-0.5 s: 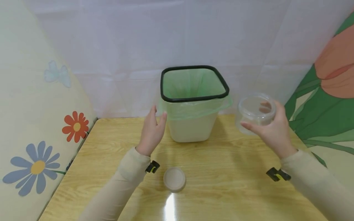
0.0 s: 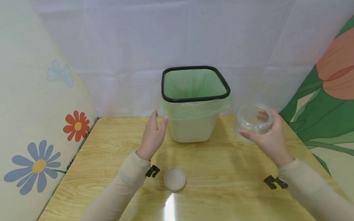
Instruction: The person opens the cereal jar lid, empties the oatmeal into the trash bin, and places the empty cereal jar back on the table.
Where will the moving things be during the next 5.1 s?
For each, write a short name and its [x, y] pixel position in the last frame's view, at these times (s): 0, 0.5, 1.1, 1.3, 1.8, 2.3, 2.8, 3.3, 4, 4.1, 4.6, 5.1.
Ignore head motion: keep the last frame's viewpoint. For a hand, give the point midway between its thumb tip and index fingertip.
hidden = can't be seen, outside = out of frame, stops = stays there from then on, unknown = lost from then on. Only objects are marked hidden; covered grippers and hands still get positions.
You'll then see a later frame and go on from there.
clear plastic cereal jar: [253, 123] [251, 130] [247, 133] [246, 134] [244, 137] [241, 142] [237, 147] [235, 149] [233, 152] [232, 153] [231, 155] hidden
left hand: [168, 113] [168, 117] [168, 119] [168, 120] [169, 124] [170, 125] [169, 127] [169, 129] [172, 135] unknown
right hand: [259, 120] [258, 127] [254, 131] [253, 132] [250, 135] [248, 141] [244, 145] [242, 148] [241, 151] [241, 152] [239, 153] unknown

